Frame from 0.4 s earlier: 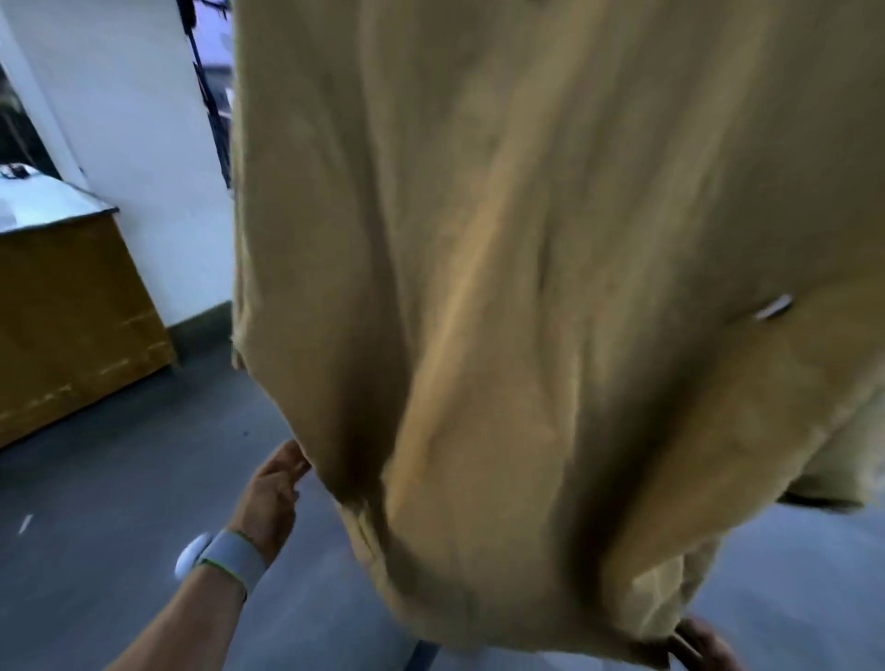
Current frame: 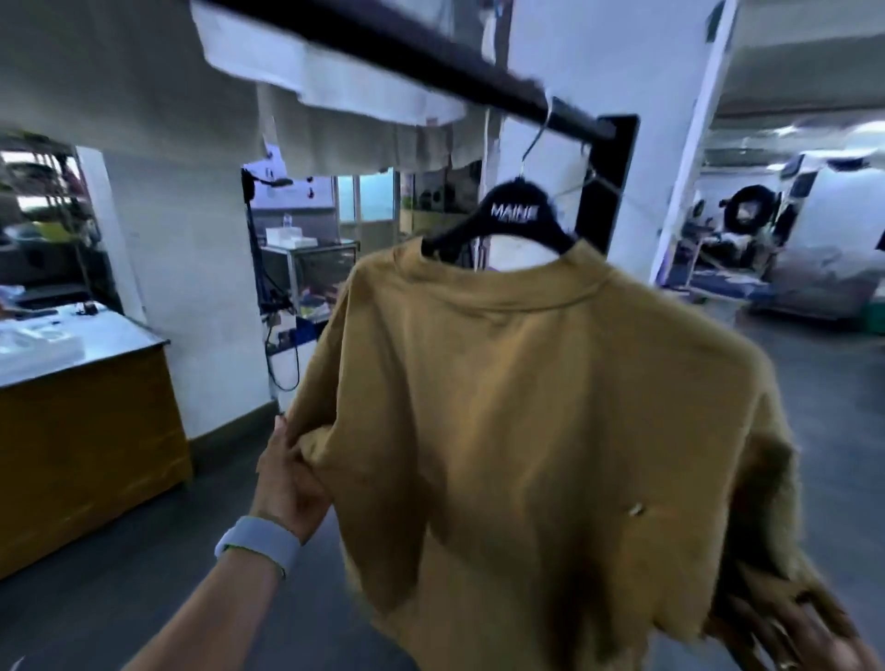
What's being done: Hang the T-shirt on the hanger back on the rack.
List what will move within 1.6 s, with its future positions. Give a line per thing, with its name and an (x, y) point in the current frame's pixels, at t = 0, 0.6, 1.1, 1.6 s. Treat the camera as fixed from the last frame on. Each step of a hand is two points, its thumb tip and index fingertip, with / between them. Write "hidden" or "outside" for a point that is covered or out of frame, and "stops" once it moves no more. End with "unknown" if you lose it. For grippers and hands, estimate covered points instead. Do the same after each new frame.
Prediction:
mustard T-shirt on a black hanger: (526, 484) (510, 441) (534, 492) (579, 534)
left hand: (302, 418)/(336, 424) (303, 328)/(280, 281) (351, 294)/(362, 283) (380, 380)/(385, 374)

